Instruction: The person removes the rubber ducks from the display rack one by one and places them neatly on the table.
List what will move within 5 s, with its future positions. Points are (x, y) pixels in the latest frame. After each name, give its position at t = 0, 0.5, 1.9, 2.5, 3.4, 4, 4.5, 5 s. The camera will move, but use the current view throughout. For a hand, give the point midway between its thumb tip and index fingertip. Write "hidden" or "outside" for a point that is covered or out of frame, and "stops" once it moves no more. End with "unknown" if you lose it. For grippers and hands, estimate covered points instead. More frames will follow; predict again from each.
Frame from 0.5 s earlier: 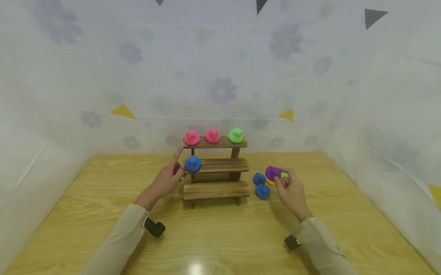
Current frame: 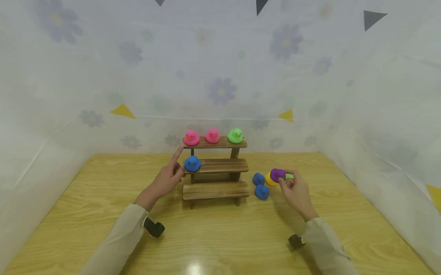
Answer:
purple rubber duck: (278, 176) (279, 180) (276, 189) stops
right hand: (283, 176) (284, 181) (280, 190) (282, 192) (284, 189) (278, 183) (269, 179) (264, 176)

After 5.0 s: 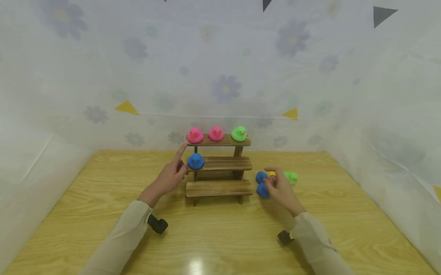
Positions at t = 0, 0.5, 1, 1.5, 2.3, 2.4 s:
right hand: (267, 175) (262, 172) (253, 168) (246, 166) (238, 164) (235, 163)

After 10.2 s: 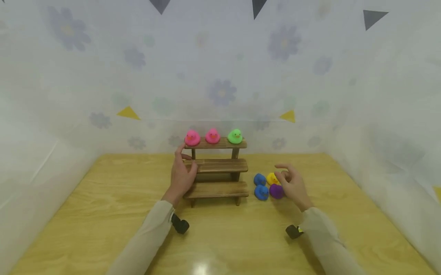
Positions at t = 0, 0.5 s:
right hand: (279, 170) (261, 153)

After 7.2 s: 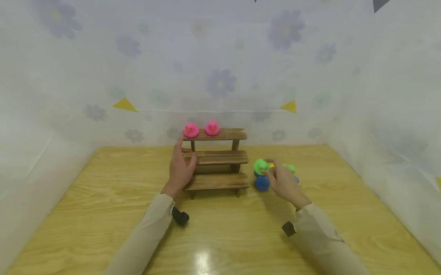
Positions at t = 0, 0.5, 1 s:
green rubber duck: (261, 167) (263, 175) (263, 191)
right hand: (265, 166) (268, 174) (267, 191)

